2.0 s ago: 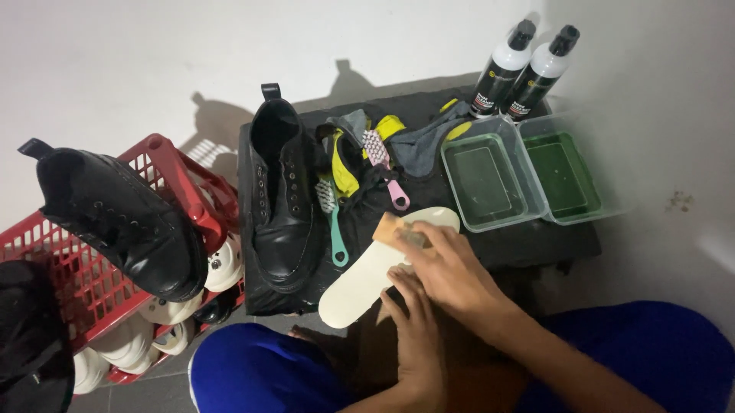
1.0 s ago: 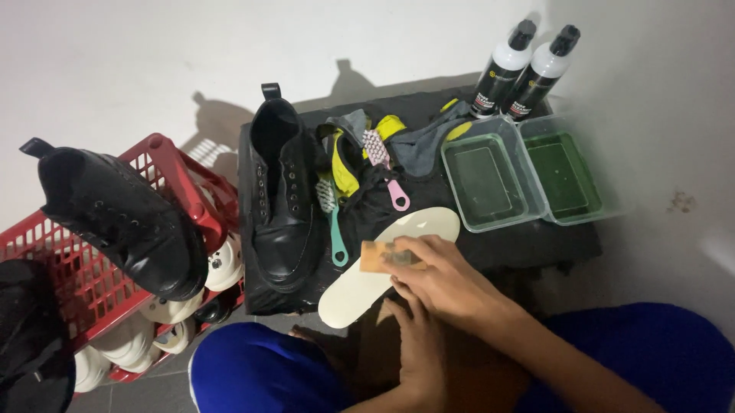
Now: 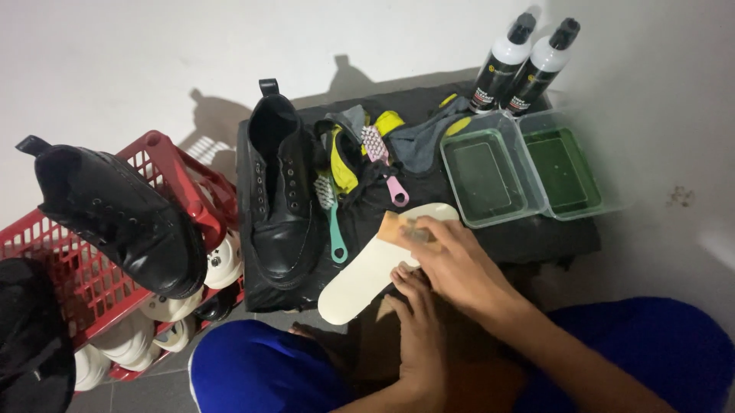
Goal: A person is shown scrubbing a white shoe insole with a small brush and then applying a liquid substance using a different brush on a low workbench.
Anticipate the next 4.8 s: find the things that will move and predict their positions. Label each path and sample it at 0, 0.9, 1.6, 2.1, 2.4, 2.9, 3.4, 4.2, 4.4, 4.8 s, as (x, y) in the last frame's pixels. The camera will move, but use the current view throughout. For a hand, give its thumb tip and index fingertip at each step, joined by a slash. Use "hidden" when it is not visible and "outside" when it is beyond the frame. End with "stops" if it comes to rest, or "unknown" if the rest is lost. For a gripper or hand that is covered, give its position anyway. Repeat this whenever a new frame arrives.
wooden scrub brush: (407, 233) (415, 230) (410, 243) (416, 240) (421, 237) (427, 236) (431, 235) (429, 235) (421, 245) (424, 236)
white shoe insole: (381, 262) (381, 261) (381, 263) (380, 263) (381, 263) (396, 255) (391, 262) stops
left hand: (417, 315)/(411, 277) (422, 314)/(416, 274) (421, 310)/(412, 275) (427, 318)/(415, 274) (418, 313)/(417, 269) (410, 288)/(383, 249) (378, 247)/(379, 235) stops
right hand: (417, 260)/(400, 232) (426, 261)/(409, 230) (412, 274)/(403, 249) (423, 273)/(409, 242) (430, 268)/(414, 240) (430, 266)/(419, 235) (423, 261)/(422, 242) (422, 262)/(424, 247) (421, 277)/(409, 244) (418, 264)/(417, 245)

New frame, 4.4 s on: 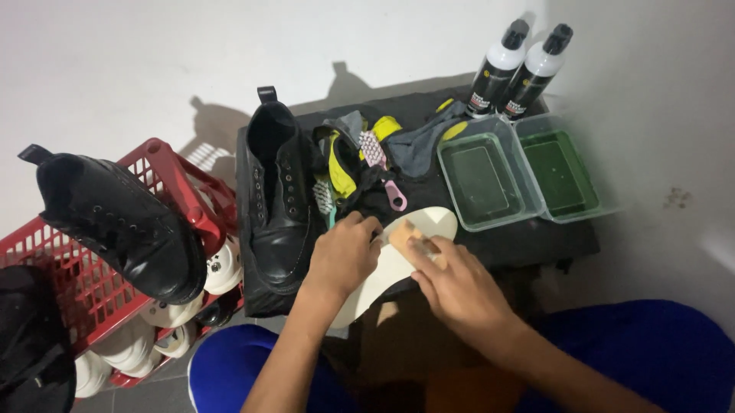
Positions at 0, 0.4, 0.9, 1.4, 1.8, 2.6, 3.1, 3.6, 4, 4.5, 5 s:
wooden scrub brush: (417, 244) (420, 236) (415, 242) (422, 227) (426, 225) (415, 228) (425, 234) (424, 239) (441, 235) (422, 233) (416, 228)
white shoe insole: (386, 262) (386, 261) (386, 263) (386, 254) (384, 242) (381, 233) stops
left hand: (373, 244)/(374, 233) (371, 245)/(374, 234) (374, 248)/(371, 233) (383, 288)/(370, 239) (375, 268)/(369, 233) (377, 258)/(368, 229) (380, 262)/(367, 231) (379, 261)/(369, 230) (379, 260)/(368, 230) (379, 261)/(368, 229) (383, 266)/(370, 237)
right hand: (417, 276)/(406, 244) (415, 263)/(413, 245) (407, 273)/(401, 249) (417, 257)/(419, 239) (424, 252)/(424, 230) (417, 266)/(411, 231) (422, 271)/(420, 235) (423, 281)/(421, 240) (438, 271)/(444, 229) (425, 276)/(421, 236) (416, 263)/(412, 231)

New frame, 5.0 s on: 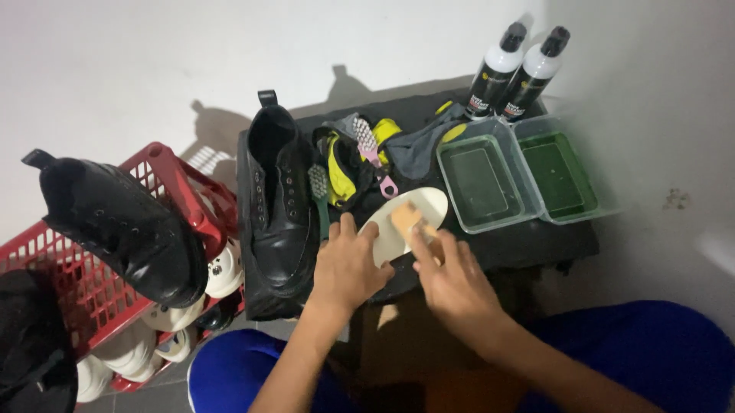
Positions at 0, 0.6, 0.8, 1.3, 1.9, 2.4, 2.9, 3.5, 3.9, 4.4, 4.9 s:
wooden scrub brush: (416, 228) (415, 220) (428, 212) (429, 215) (419, 221) (412, 226) (400, 225) (398, 220) (403, 209) (400, 203) (407, 199)
white shoe insole: (382, 235) (383, 236) (384, 236) (383, 237) (383, 237) (386, 236) (384, 236) (397, 240) (405, 238) stops
left hand: (383, 266)/(371, 237) (383, 265)/(372, 235) (384, 264)/(373, 234) (382, 266)/(371, 237) (383, 265)/(371, 237) (387, 264)/(375, 234) (378, 233)/(368, 222) (393, 242)/(383, 209) (406, 238)/(409, 210) (402, 227)/(402, 198) (408, 221)/(415, 202)
right hand: (416, 263)/(412, 232) (415, 260)/(413, 226) (422, 249)/(426, 216) (423, 252)/(427, 218) (423, 255)/(419, 222) (412, 265)/(418, 251) (404, 268)/(412, 222) (423, 277)/(428, 232) stops

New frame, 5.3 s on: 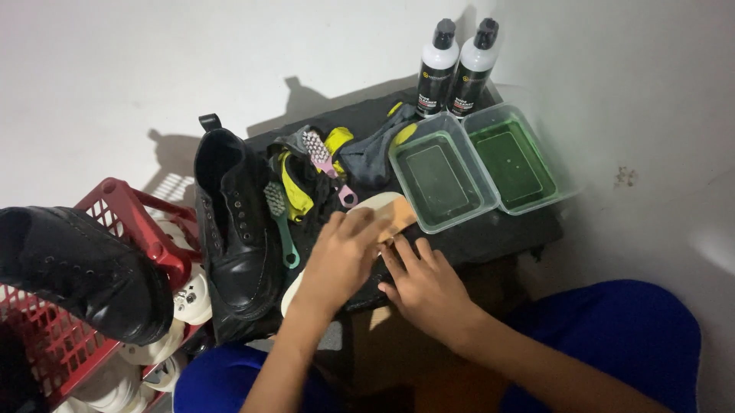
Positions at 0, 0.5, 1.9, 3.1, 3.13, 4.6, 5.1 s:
wooden scrub brush: (385, 223) (370, 212) (377, 214) (365, 210) (365, 208) (369, 214) (377, 218)
left hand: (380, 247)/(391, 223) (371, 233)/(373, 214) (370, 232)/(376, 211) (363, 232)/(370, 213) (365, 234)/(371, 215) (364, 232)/(369, 211) (364, 237)/(376, 209)

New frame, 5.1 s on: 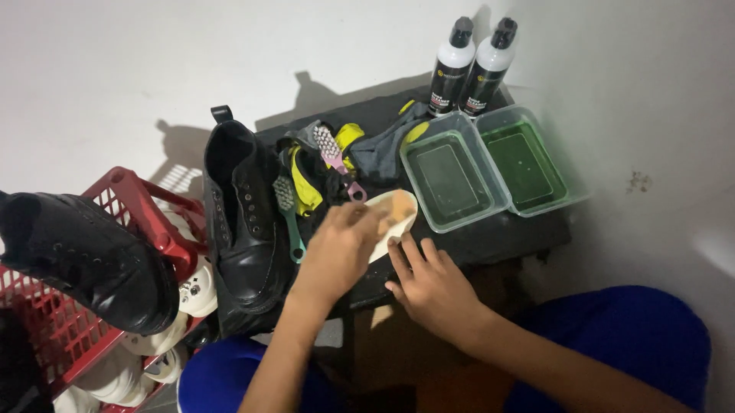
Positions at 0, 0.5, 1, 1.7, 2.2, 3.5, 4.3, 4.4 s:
wooden scrub brush: (385, 216) (367, 209) (364, 218) (368, 211) (387, 223) (354, 216) (360, 215) (373, 222)
left hand: (371, 235)/(384, 206) (356, 233)/(365, 205) (357, 241)/(363, 221) (366, 232)/(367, 211) (377, 246)/(382, 219) (354, 239)/(348, 217) (358, 237)/(352, 219) (371, 247)/(368, 222)

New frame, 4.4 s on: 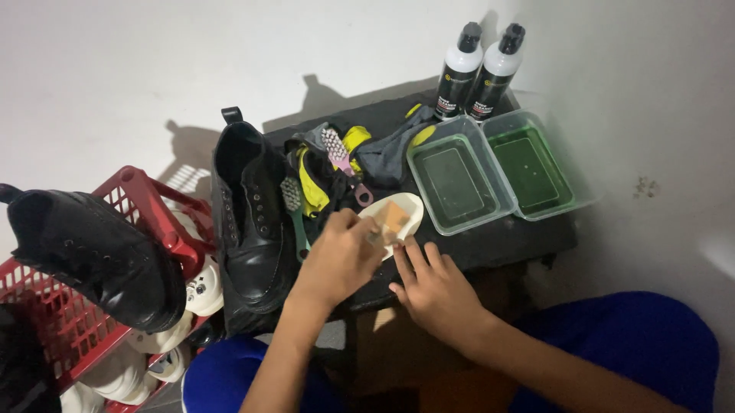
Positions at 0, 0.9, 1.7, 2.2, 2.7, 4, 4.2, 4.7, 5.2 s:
wooden scrub brush: (380, 226) (370, 231) (352, 228) (365, 235) (365, 236) (363, 237) (367, 238) (360, 239) (367, 240)
left hand: (377, 250)/(375, 225) (367, 254)/(368, 225) (353, 254)/(349, 232) (364, 259)/(359, 239) (363, 254)/(355, 241) (361, 258)/(351, 232) (364, 262)/(355, 236) (357, 259)/(349, 237) (363, 264)/(354, 236)

